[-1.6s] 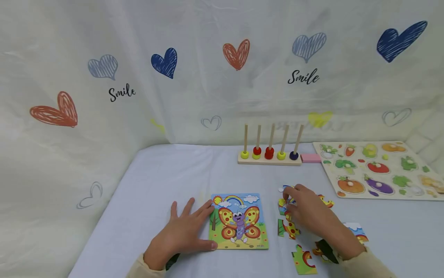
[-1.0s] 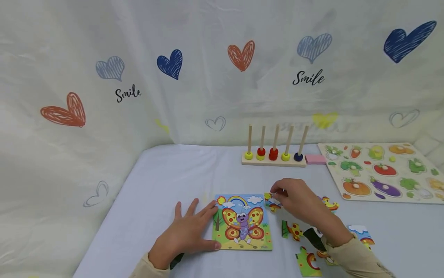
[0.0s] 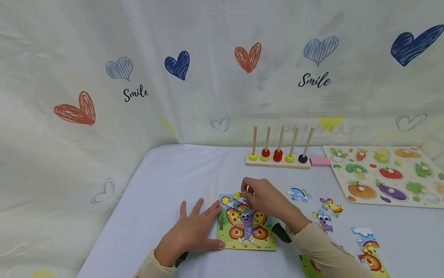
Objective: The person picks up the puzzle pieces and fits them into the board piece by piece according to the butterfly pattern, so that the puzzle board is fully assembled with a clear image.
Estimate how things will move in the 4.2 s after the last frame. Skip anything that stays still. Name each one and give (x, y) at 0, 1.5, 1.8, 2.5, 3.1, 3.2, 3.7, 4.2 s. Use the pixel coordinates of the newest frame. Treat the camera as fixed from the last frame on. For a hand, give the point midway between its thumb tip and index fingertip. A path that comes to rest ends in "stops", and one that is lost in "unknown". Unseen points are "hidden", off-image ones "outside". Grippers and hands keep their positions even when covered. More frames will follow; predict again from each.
sun corner puzzle piece: (239, 201) (229, 204) stops
right hand: (247, 197) (238, 200) (237, 200) (242, 199) (261, 197) (264, 196) (286, 189) (297, 190)

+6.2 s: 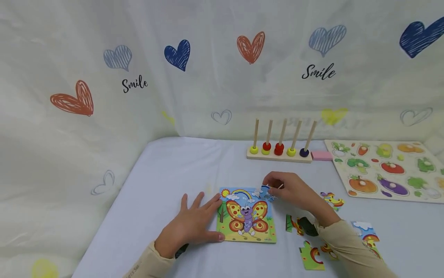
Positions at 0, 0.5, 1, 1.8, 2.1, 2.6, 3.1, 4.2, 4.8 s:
rainbow puzzle piece: (268, 192) (243, 195) (241, 196) (241, 195) (240, 195) (240, 194) (239, 194) (243, 193) (244, 194)
right hand: (271, 189) (249, 191) (246, 194) (244, 196) (243, 196) (244, 195) (245, 198) (247, 196) (270, 190)

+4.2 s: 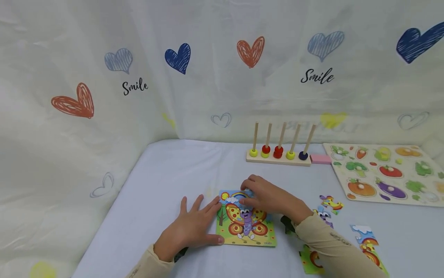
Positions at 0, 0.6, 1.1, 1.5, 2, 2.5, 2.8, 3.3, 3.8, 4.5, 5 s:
right hand: (247, 199) (270, 192) (294, 193) (318, 194) (335, 196) (354, 213) (364, 232) (364, 241) (363, 242) (360, 235) (363, 234)

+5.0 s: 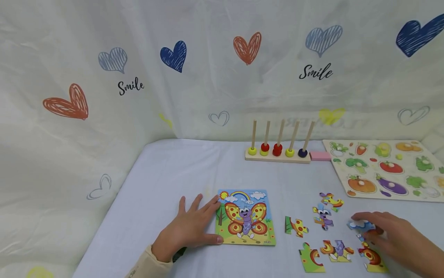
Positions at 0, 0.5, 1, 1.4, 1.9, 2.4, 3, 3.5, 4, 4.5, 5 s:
cloud corner puzzle piece: (362, 228) (353, 227) (326, 219) (307, 212) (282, 201) (265, 196) (260, 199) stops
right hand: (363, 231) (357, 223) (332, 218) (312, 211) (289, 198) (272, 192) (264, 195) (262, 196) (262, 196) (260, 196) (262, 193)

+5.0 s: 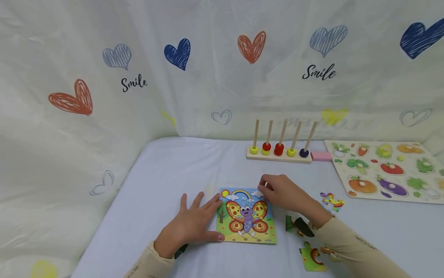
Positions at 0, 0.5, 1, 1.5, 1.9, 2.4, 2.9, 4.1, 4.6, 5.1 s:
tree and wing puzzle piece: (293, 224) (293, 224) (293, 224) (293, 224) (296, 225) (295, 224) (294, 224) (275, 210) (251, 210) (234, 210)
right hand: (264, 192) (278, 188) (298, 187) (299, 208) (294, 223) (291, 229) (290, 228) (276, 212) (258, 206) (243, 206)

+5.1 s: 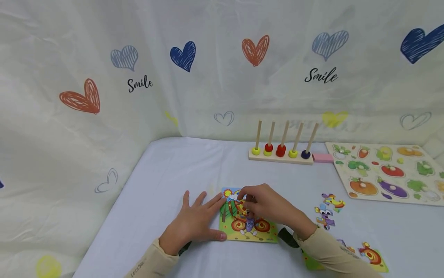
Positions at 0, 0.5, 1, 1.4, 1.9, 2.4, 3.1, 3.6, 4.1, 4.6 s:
right hand: (245, 205) (241, 207) (239, 207) (239, 206) (239, 206) (240, 209) (245, 213) (243, 211) (253, 201) (275, 191)

